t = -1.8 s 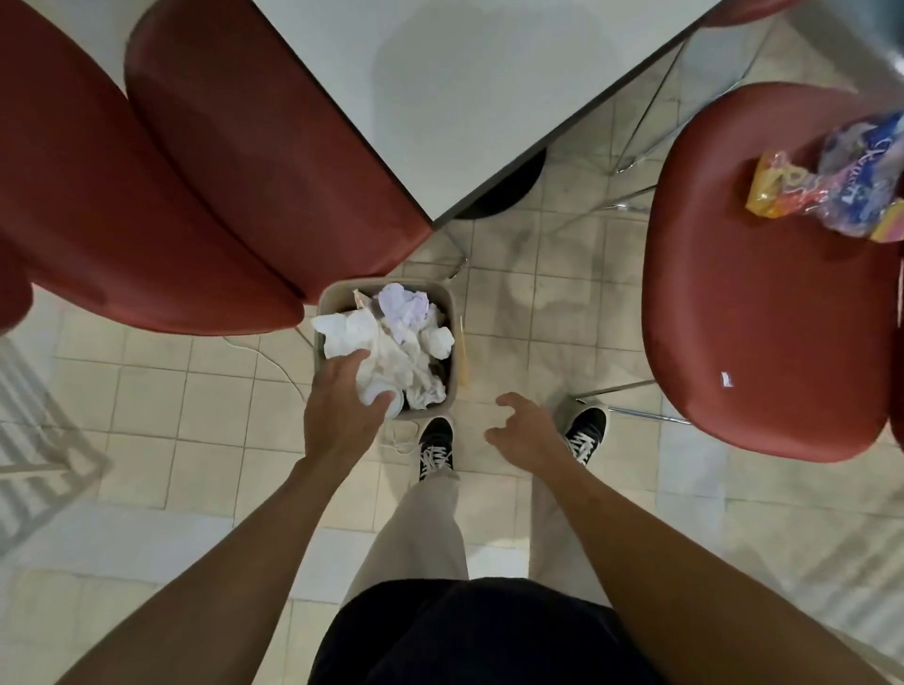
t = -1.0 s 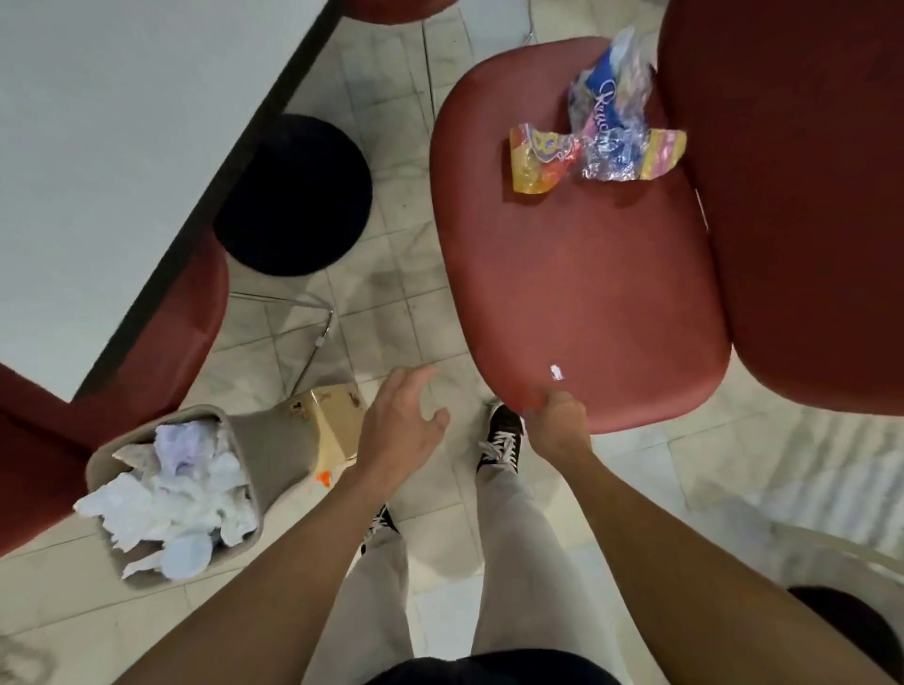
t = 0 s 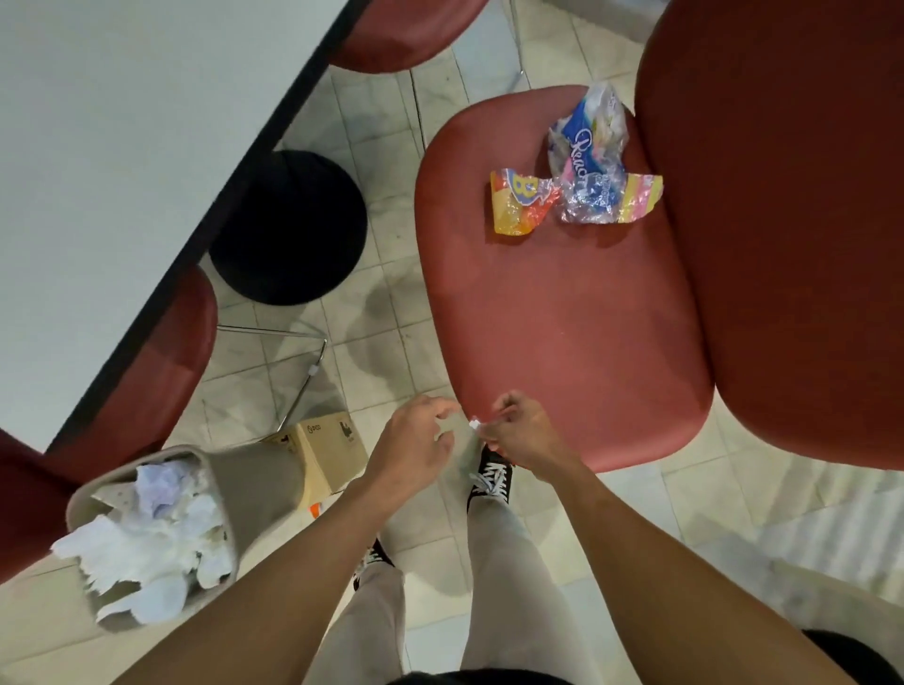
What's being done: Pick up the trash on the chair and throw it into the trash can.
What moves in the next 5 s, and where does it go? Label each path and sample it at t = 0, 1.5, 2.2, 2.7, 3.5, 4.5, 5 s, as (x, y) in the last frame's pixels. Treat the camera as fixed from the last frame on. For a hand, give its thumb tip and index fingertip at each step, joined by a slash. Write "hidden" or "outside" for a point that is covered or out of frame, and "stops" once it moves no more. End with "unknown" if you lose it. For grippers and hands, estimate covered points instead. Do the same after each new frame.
colorful plastic snack wrappers: (579, 177) (579, 177) (579, 177) (580, 179) (535, 212) (357, 365) (205, 477)
left hand: (449, 430)/(458, 401) (59, 609)/(62, 593) (389, 341)/(395, 328) (556, 190)/(555, 163) (541, 166)/(545, 152) (271, 379)/(273, 357) (98, 546)/(86, 523)
right hand: (477, 427)/(497, 414) (190, 558)/(174, 567) (506, 308)/(504, 291) (619, 194)/(654, 170) (629, 211)/(626, 190) (451, 285)/(435, 270) (159, 416)/(139, 397)

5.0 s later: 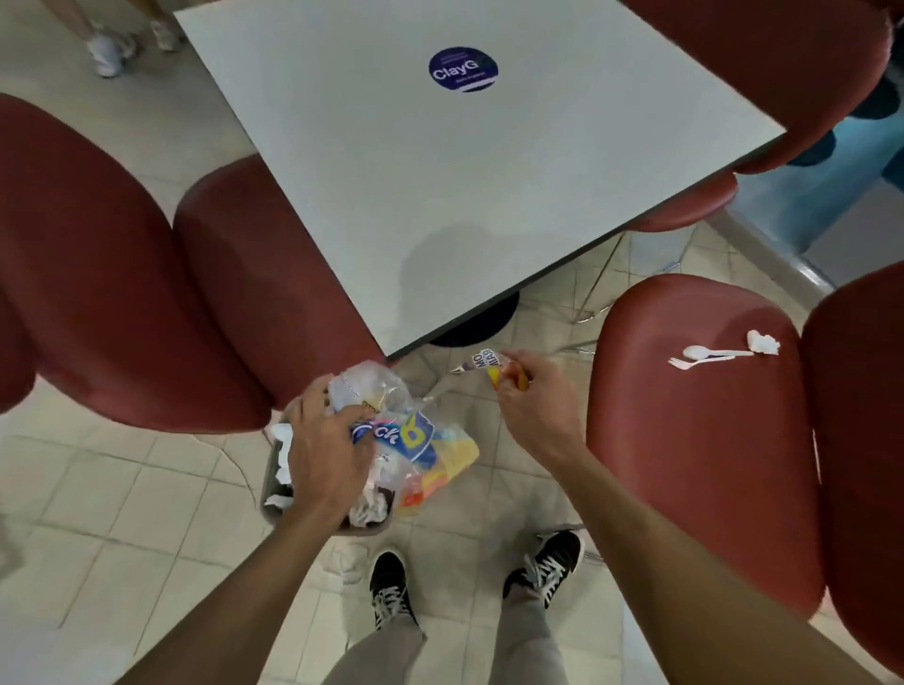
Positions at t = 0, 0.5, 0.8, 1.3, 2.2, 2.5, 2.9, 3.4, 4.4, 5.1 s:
colorful plastic snack wrappers: (407, 435) (339, 460) (326, 461) (324, 460) (323, 466) (346, 468) (327, 462) stops
white plastic spoon and fork: (708, 357) (708, 357) (708, 357) (708, 357) (708, 357) (708, 357) (708, 357) (708, 357) (705, 360) (681, 380)
crumpled white tissue: (763, 342) (763, 342) (763, 342) (763, 342) (763, 342) (763, 342) (763, 342) (763, 342) (763, 342) (748, 365)
left hand: (369, 440)/(372, 419) (304, 471)/(294, 440) (279, 480)/(287, 467) (295, 476)/(290, 443) (298, 466)/(298, 444) (329, 456)/(326, 423) (432, 452)/(429, 428) (619, 410)/(620, 377) (727, 359)/(733, 342) (696, 367)/(692, 363)
right hand: (507, 371)/(491, 353) (400, 418)/(397, 382) (337, 484)/(348, 429) (313, 473)/(325, 442) (314, 458)/(320, 430) (343, 439)/(342, 404) (476, 426)/(476, 394) (669, 416)/(663, 388) (780, 358)/(774, 331) (767, 374)/(754, 366)

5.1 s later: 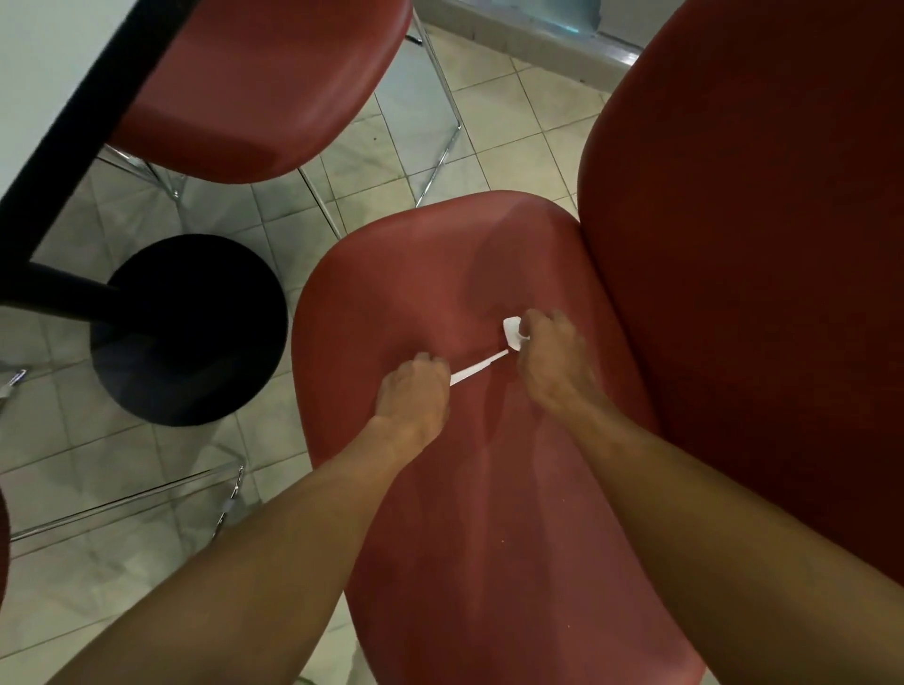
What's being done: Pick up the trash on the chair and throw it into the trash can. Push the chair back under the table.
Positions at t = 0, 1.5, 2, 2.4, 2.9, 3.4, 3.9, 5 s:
white plastic spoon and fork: (458, 376) outside outside outside outside outside outside outside
crumpled white tissue: (514, 333) outside outside outside outside hidden hidden hidden
left hand: (440, 383)/(438, 372) outside outside outside outside outside outside outside
right hand: (538, 347)/(516, 340) outside outside outside outside outside outside outside

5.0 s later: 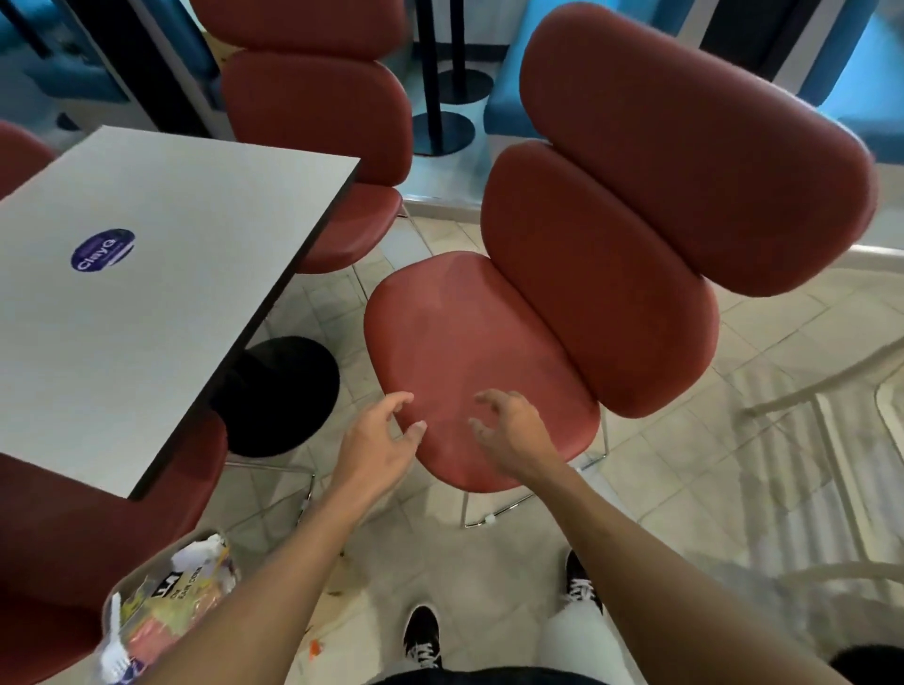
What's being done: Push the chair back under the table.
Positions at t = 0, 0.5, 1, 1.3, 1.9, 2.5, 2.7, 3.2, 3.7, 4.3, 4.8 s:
red padded chair: (600, 290) (600, 290) (600, 290) (600, 290) (784, 125) (783, 139) (784, 145) (782, 139) (787, 159) (809, 186) (821, 215)
left hand: (423, 420)/(414, 394) (532, 341)/(510, 322) (677, 258)/(651, 237) (757, 189)/(733, 172) (893, 138)/(816, 161) (864, 175)/(803, 162) (859, 189)/(813, 178) (853, 239)/(807, 211) (879, 182)/(780, 210) (836, 213)/(856, 255) (844, 272)/(771, 331)
right hand: (473, 421)/(475, 396) (588, 294)/(574, 276) (696, 223)/(654, 208) (750, 183)/(710, 179) (793, 125)/(809, 134) (800, 104)/(792, 141) (799, 107)/(794, 147) (794, 149)/(800, 181) (771, 149)/(786, 167) (795, 139)/(763, 193) (785, 199)/(837, 216)

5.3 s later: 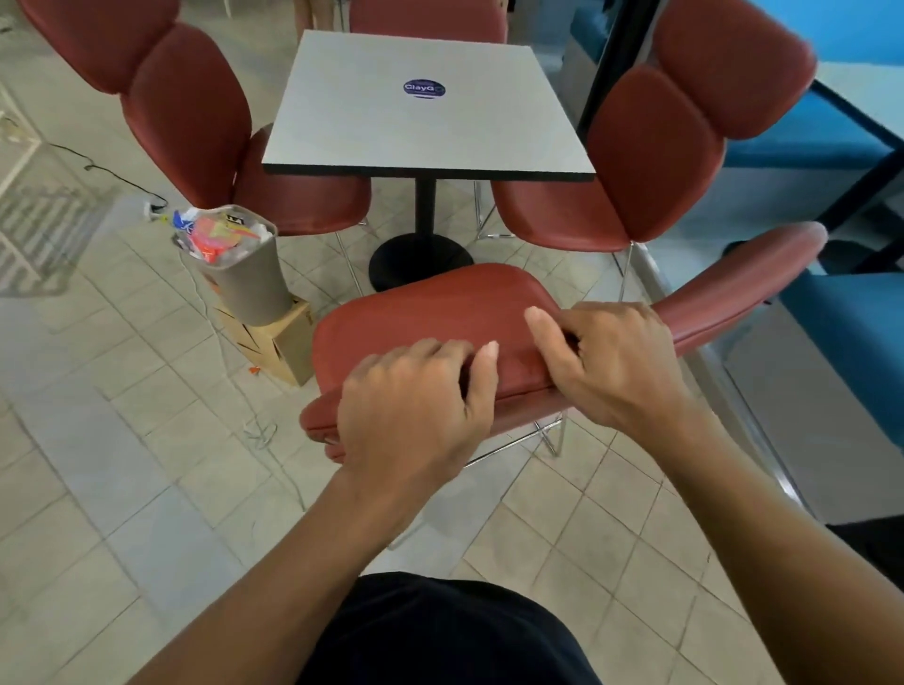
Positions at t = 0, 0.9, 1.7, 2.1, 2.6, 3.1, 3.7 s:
red padded chair: (520, 360) (448, 335) (437, 294) (417, 271) (406, 243) (398, 256) (398, 249)
left hand: (484, 340)/(461, 372) (359, 273)/(330, 313) (354, 226)/(337, 263) (334, 195)/(318, 229) (333, 167)/(322, 202) (325, 196)/(306, 238) (360, 165)/(339, 206)
right hand: (532, 306)/(576, 361) (464, 270)/(497, 316) (501, 226)/(511, 272) (474, 204)/(490, 246) (464, 184)/(480, 214) (460, 218)/(482, 249) (478, 193)/(493, 221)

